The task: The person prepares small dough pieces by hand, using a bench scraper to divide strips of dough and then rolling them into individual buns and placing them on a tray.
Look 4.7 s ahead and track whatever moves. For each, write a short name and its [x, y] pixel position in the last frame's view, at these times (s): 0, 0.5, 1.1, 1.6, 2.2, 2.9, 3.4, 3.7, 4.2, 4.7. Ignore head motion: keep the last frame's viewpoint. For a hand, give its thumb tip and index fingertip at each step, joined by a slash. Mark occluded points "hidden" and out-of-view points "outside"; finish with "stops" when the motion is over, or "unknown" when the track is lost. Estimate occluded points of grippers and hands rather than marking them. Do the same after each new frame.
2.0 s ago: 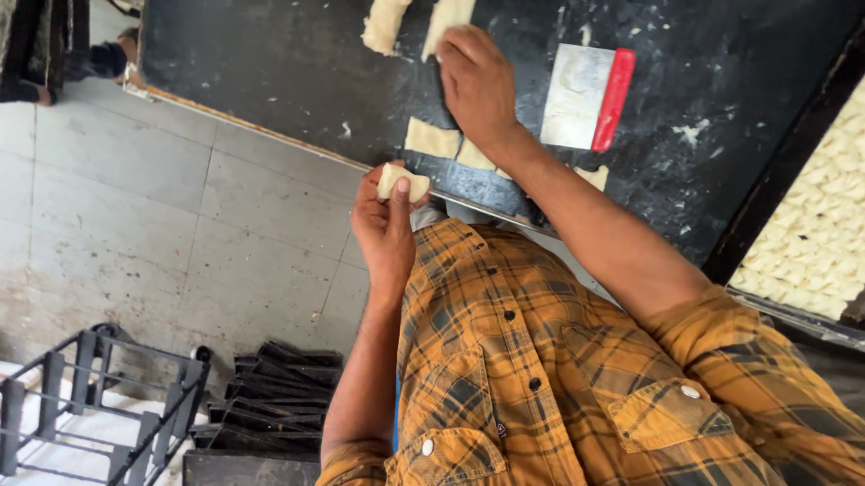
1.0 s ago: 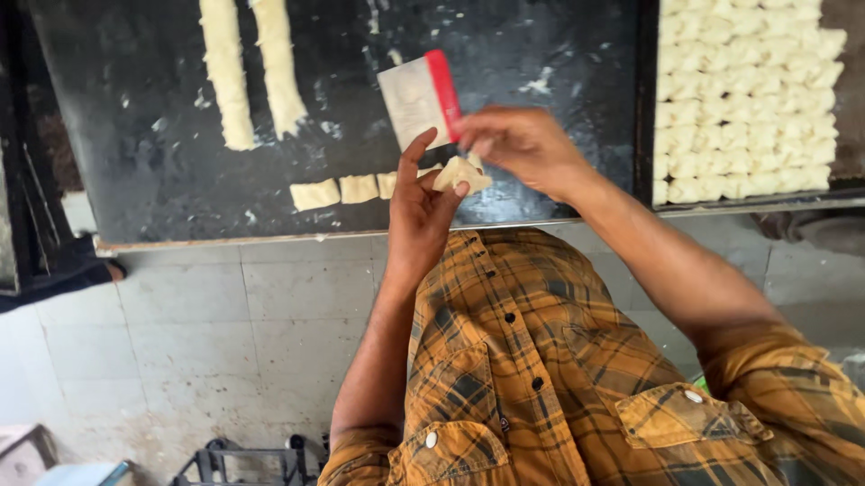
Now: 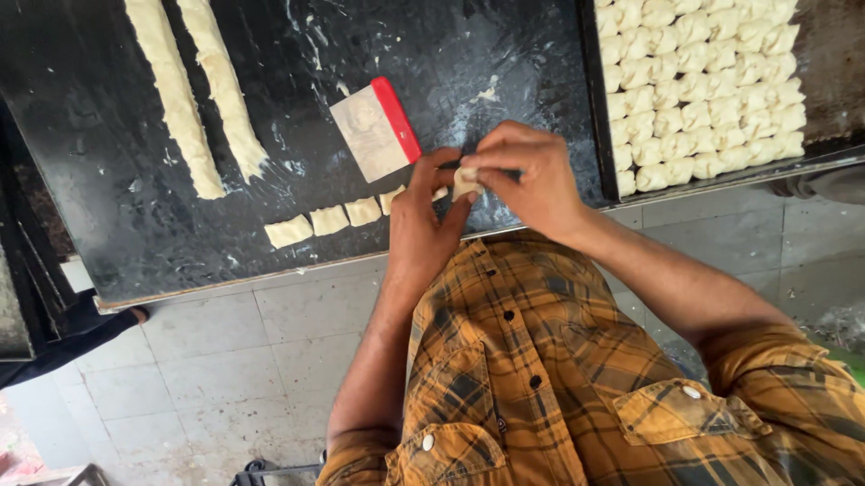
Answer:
small dough piece: [466, 181] [518, 166] hidden hidden hidden hidden hidden hidden hidden hidden
small dough piece: [460, 178] [460, 178] [460, 178] [460, 178] [463, 209] [349, 278] [315, 282] [352, 258] [506, 218] [667, 178]
left hand: [466, 197]/[455, 164] [500, 184]/[516, 155] [665, 145]/[650, 113] [475, 190]/[459, 176] [449, 232]/[439, 217] [368, 259]/[365, 244] [351, 268]/[347, 251] [390, 240]/[386, 215] [489, 210]/[490, 183] [584, 204]/[598, 175]
right hand: [480, 178]/[469, 167] [522, 181]/[515, 107] unknown

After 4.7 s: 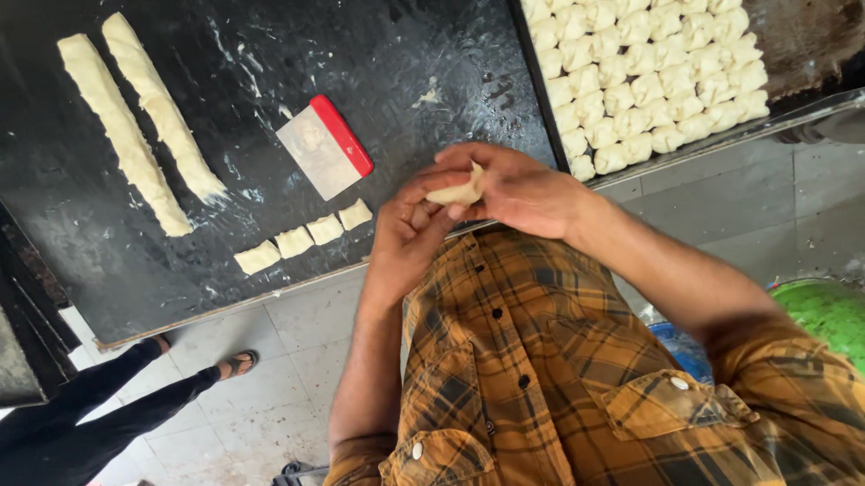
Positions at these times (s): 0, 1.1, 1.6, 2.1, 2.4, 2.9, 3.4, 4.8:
small dough piece: [458, 189] [519, 161] hidden hidden hidden hidden hidden hidden
small dough piece: [355, 215] [355, 215] [355, 215] [355, 215] [454, 192] [425, 234] [381, 245] [439, 198]
left hand: [456, 205]/[463, 174] [516, 171]/[522, 144] [627, 124]/[601, 98] [457, 196]/[445, 181] [378, 245]/[372, 234] [417, 230]/[417, 221] [370, 254]/[365, 241] [422, 213]/[433, 190]
right hand: [465, 192]/[444, 158] [556, 141]/[516, 119] unknown

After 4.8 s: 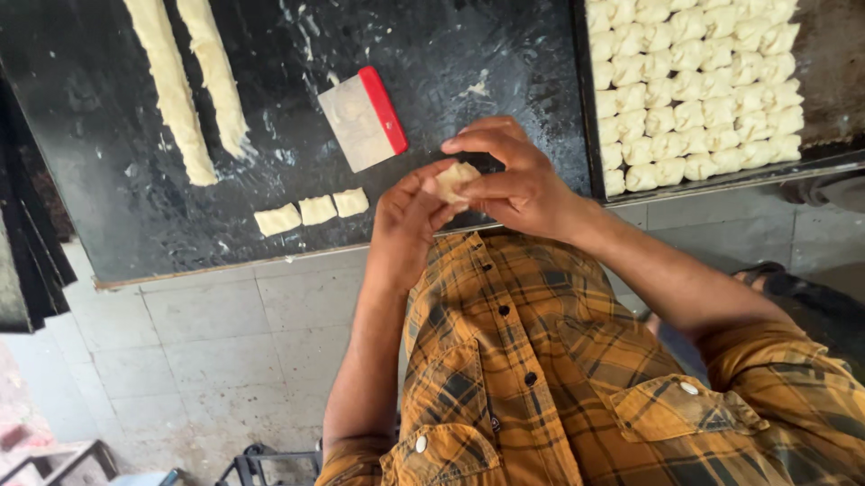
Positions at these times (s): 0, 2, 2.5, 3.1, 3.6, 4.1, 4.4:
small dough piece: [350, 203] [350, 203] [350, 203] [472, 181] [470, 183] [470, 181] [472, 175]
left hand: [437, 191]/[453, 168] [581, 145]/[577, 132] [426, 203]/[417, 190] [384, 229]/[384, 218] [393, 206]/[397, 196] [401, 208]/[407, 199] [398, 210]/[404, 200]

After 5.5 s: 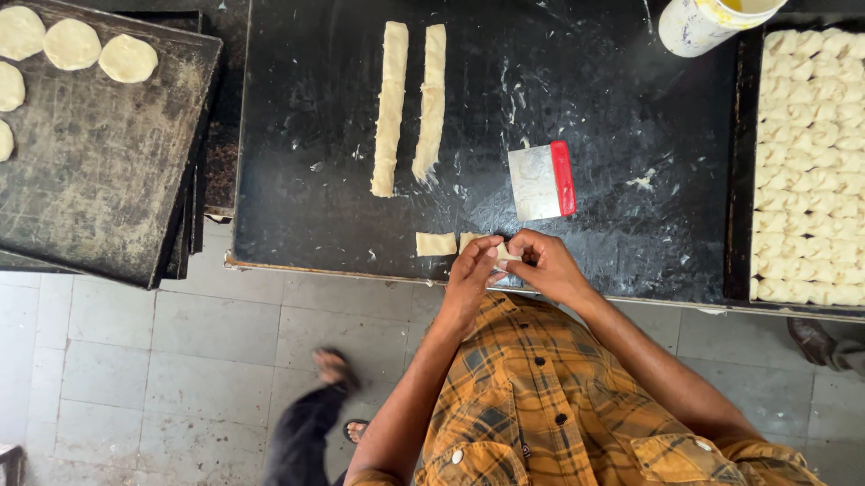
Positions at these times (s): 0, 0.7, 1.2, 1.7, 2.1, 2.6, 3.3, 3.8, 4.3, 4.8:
small dough piece: [504, 254] [500, 256] [449, 253] [411, 263] [397, 254] [530, 222] [735, 225] [722, 237] [749, 227] [736, 214]
left hand: [492, 253]/[501, 243] [491, 253]/[498, 242] [428, 248]/[446, 245] [398, 264]/[408, 258] [396, 256]/[397, 248] [530, 222]/[531, 210] [702, 231]/[709, 212] [710, 235]/[715, 217] [729, 236]/[745, 220] [718, 223]/[736, 204]
right hand: [502, 264]/[512, 261] [500, 265]/[508, 261] [487, 234]/[481, 216] [428, 178]/[424, 165] [433, 206]/[425, 198] [599, 224]/[597, 204] [740, 233]/[744, 222] [714, 240]/[718, 224] [740, 233]/[740, 193] [702, 240]/[720, 219]

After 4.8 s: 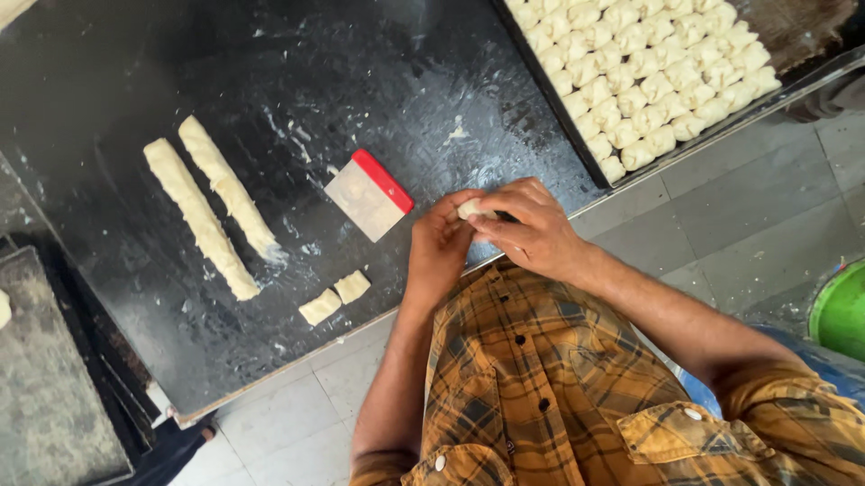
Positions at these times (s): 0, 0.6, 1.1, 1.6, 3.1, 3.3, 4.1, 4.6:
small dough piece: [474, 209] [582, 179] hidden hidden hidden hidden hidden hidden
small dough piece: [351, 286] [351, 286] [351, 286] [351, 286] [411, 286] [399, 282] [424, 253] [433, 262]
left hand: [477, 215]/[481, 187] [577, 189]/[583, 167] [633, 144]/[587, 122] [522, 240]/[514, 224] [388, 325]/[379, 307] [376, 314]/[363, 296] [409, 286]/[409, 259] [426, 297]/[418, 280]
right hand: [476, 238]/[470, 218] [613, 164]/[576, 134] outside outside [373, 244]/[359, 245] [399, 264]/[386, 267] [433, 300]/[415, 293] [436, 286]/[415, 271]

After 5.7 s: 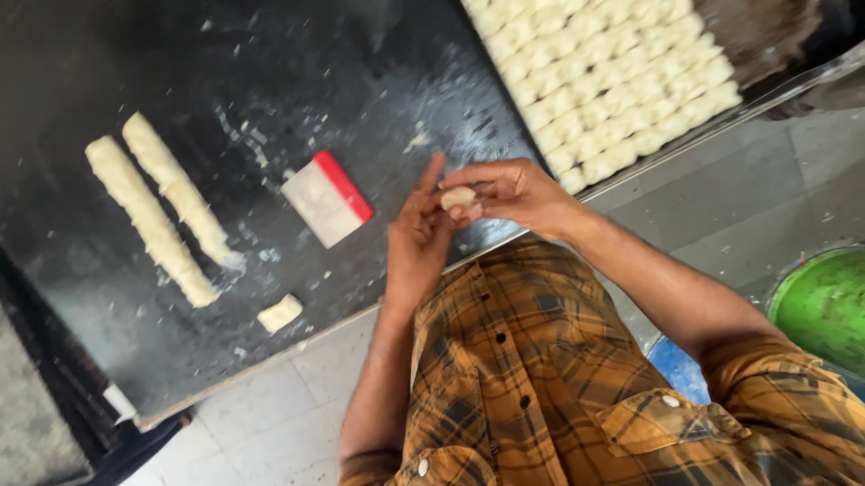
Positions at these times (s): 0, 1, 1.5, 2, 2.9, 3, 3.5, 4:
small dough piece: [280, 313] [280, 313] [341, 269] [404, 256] [408, 246] [408, 240] [403, 228] [387, 213]
left hand: [456, 209]/[437, 163] [416, 257]/[407, 241] [289, 371]/[275, 365] [342, 307]/[344, 292] [385, 274]/[374, 257] [389, 268]/[374, 251] [357, 259]/[352, 234] [351, 241]/[333, 222]
right hand: [480, 212]/[453, 184] outside [309, 311]/[302, 297] [327, 294]/[310, 281] [393, 258]/[381, 250] [397, 252]/[388, 246] [386, 293]/[372, 267] [391, 279]/[380, 276]

